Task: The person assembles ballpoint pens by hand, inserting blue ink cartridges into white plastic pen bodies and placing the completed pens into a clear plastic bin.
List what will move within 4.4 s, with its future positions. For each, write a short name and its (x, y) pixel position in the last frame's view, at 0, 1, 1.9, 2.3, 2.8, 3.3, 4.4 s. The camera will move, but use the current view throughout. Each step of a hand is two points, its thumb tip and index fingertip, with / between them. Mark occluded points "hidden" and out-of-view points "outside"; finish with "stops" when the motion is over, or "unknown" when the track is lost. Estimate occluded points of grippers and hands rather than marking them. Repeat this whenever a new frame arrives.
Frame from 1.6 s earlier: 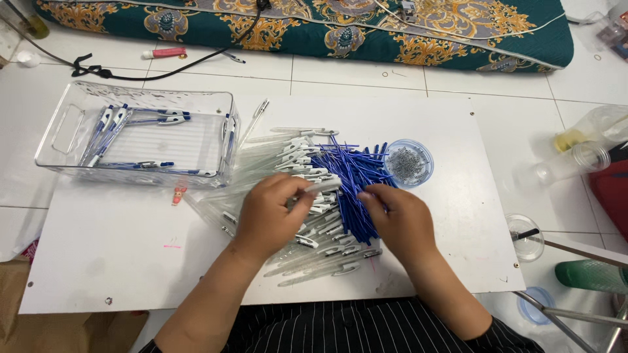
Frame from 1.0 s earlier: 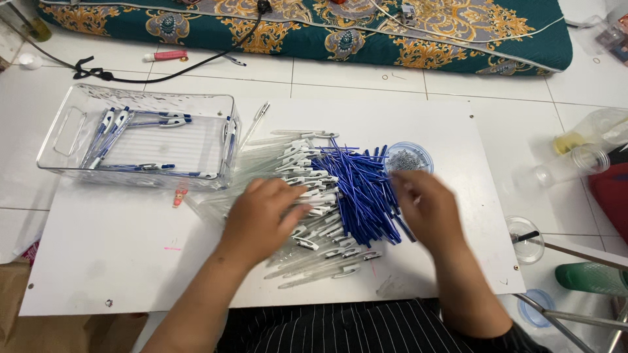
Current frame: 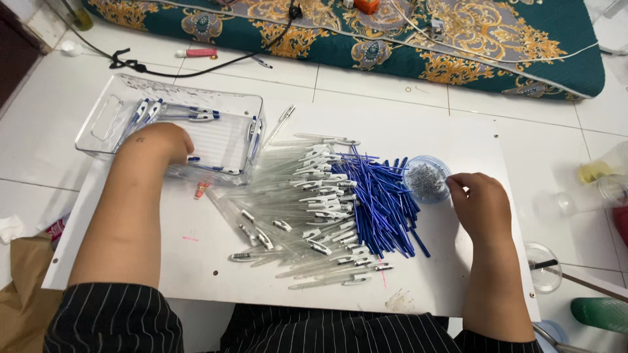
clear pen body with white clip: hidden (352, 195) (357, 194) (350, 193) (350, 193) (336, 176) (348, 189)
blue pen plunger: hidden (382, 195) hidden hidden (391, 195) (411, 177) hidden
left hand: (184, 163)/(189, 154) (349, 205)/(371, 172) (350, 200)/(357, 193) (341, 196)/(348, 193) (336, 201)/(345, 192) (328, 185)/(332, 174) (332, 180)/(344, 183)
right hand: (450, 183)/(452, 178) (389, 199)/(385, 189) (399, 188)/(388, 199) (414, 187)/(403, 211) (394, 193)/(387, 189) (426, 184)/(425, 180) (401, 208)/(395, 212)

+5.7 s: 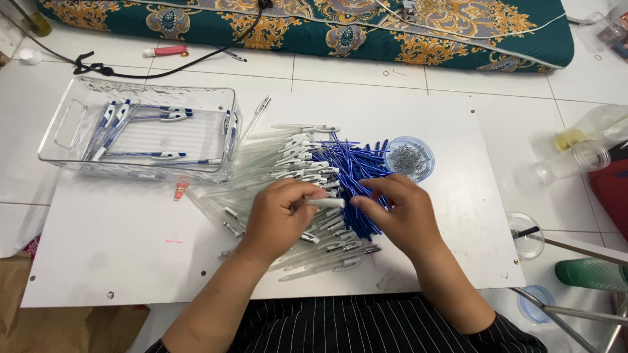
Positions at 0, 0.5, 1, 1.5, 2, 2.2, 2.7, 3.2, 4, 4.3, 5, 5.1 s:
clear pen body with white clip: (319, 202) (305, 180) (303, 174) hidden hidden hidden hidden hidden hidden hidden hidden hidden
clear pen body with white clip: (163, 118) (163, 118) (163, 118) (172, 115) (228, 104) (335, 172) (338, 178) (339, 179) (332, 171) stops
left hand: (314, 201)/(322, 194) (305, 199)/(304, 171) (287, 186)/(291, 175) (162, 125)/(165, 112) (226, 119)/(234, 101) (328, 177)/(344, 164) (333, 188)/(346, 168) (333, 188)/(343, 173) (325, 183)/(335, 169) stops
right hand: (356, 198)/(361, 181) (409, 161)/(409, 154) (421, 162)/(421, 155) (424, 159)/(426, 152) (403, 166)/(403, 151) (370, 182)/(366, 164) (370, 174)/(366, 173) (368, 171)/(368, 183) (377, 163)/(371, 175) (372, 167)/(369, 186) (373, 162)/(368, 184) (378, 162)/(374, 188)

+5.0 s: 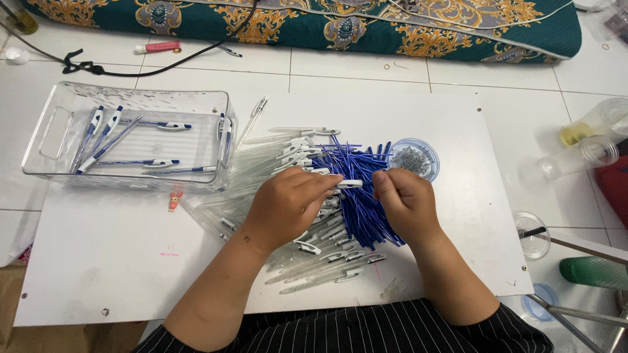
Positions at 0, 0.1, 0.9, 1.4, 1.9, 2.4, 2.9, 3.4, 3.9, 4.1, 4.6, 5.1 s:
clear pen body with white clip: (338, 183) (338, 182) (335, 181) (337, 185) (337, 183) (338, 182) (320, 162) (350, 185) (362, 184) (341, 182) (311, 186) (336, 192)
left hand: (328, 189)/(343, 178) (328, 191)/(341, 180) (324, 190)/(337, 176) (327, 192)/(341, 180) (327, 192)/(339, 180) (322, 192)/(338, 178) (312, 174)/(321, 160) (331, 190)/(348, 183) (355, 181)/(360, 187) (319, 175)/(339, 175) (294, 189)/(310, 181) (318, 187)/(336, 184)
right hand: (377, 169)/(372, 192) (383, 169)/(378, 196) (373, 180)/(372, 172) (369, 175)/(367, 189) (373, 173)/(370, 184) (369, 185)/(366, 177) (374, 173)/(376, 168) (386, 171)/(360, 179) (381, 173)/(370, 186) (377, 180)/(381, 192) (392, 190)/(392, 192) (375, 187)/(376, 188)

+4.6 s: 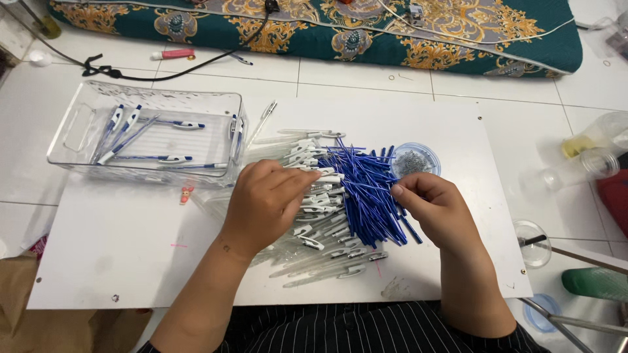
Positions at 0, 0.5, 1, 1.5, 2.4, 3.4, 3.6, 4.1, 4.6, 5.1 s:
clear pen body with white clip: (320, 177) (343, 182) (372, 189) (305, 178) hidden hidden hidden hidden hidden hidden
clear pen body with white clip: (178, 124) (178, 124) (178, 124) (178, 124) (183, 138) (341, 192) (343, 195) (332, 181) (325, 177) (365, 188)
blue pen plunger: hidden hidden hidden hidden hidden (369, 190) (379, 185) (404, 173) hidden hidden
left hand: (302, 184)/(318, 176) (326, 182)/(343, 179) (360, 183)/(361, 190) (290, 191)/(299, 179) (179, 138)/(182, 132) (343, 199)/(345, 189) (344, 202)/(348, 192) (328, 189)/(331, 182) (322, 181)/(327, 172) (349, 183)/(349, 189)
right hand: (395, 189)/(396, 191) (379, 187)/(380, 188) (392, 175)/(374, 187) (415, 157)/(418, 153) (420, 164)/(422, 160) (372, 189)/(369, 188) (374, 188)/(368, 192) (431, 161)/(414, 187) (352, 208)/(362, 196) (380, 170)/(360, 193)

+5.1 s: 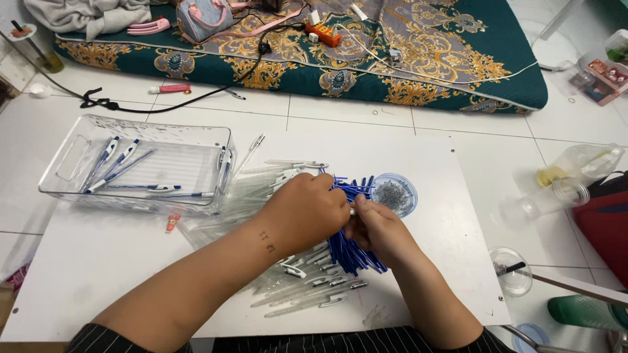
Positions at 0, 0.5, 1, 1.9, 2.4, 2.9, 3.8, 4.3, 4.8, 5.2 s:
clear pen body with white clip: (347, 210) (290, 195) (301, 205) (318, 232) (315, 213) hidden hidden hidden hidden hidden
clear pen body with white clip: (147, 187) (147, 187) (147, 187) (147, 187) (147, 187) (195, 189) (297, 191) (331, 216) (325, 214) (323, 216)
blue ink cartridge: hidden (346, 195) (337, 204) hidden hidden hidden hidden hidden hidden hidden
left hand: (332, 204)/(332, 210) (286, 200)/(290, 192) (305, 210)/(313, 203) (334, 242)/(331, 239) (304, 234)/(319, 213) (210, 156)/(206, 161) (287, 208)/(308, 181) (325, 221)/(335, 212) (318, 221)/(326, 210) (320, 225)/(338, 207)
right hand: (363, 193)/(344, 215) (374, 195)/(370, 204) (355, 202)/(354, 209) (342, 246)/(341, 231) (410, 182)/(409, 178) (427, 183)/(425, 184) (364, 202)/(366, 183) (361, 207)/(357, 208) (380, 198)/(376, 219) (359, 205)/(355, 210)

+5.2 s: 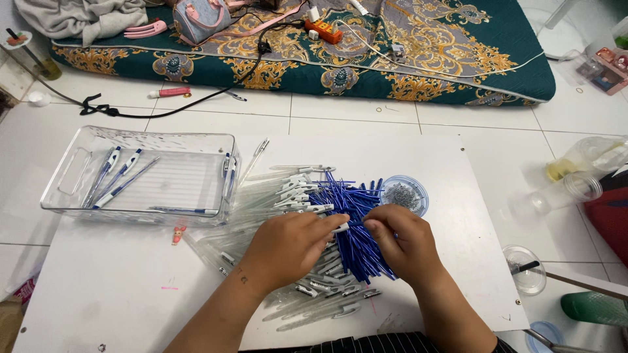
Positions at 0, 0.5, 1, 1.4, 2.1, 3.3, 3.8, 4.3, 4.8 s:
clear pen body with white clip: (332, 229) (333, 233) (332, 234) (333, 230) (331, 223) (346, 220) (331, 206) (294, 207) (278, 209)
left hand: (329, 237)/(347, 217) (331, 241)/(353, 221) (336, 238)/(353, 221) (333, 236)/(349, 217) (327, 232)/(342, 216) (337, 221)/(349, 206) (315, 206)/(328, 201) (298, 216)/(305, 195) (290, 209)/(292, 204)
right hand: (369, 215)/(364, 220) (364, 223)/(359, 218) (366, 214)/(366, 243) (364, 213)/(360, 218) (360, 214)/(357, 209) (382, 196)/(357, 213) (368, 208)/(361, 212) (377, 210)/(370, 213) (371, 214)/(371, 214)

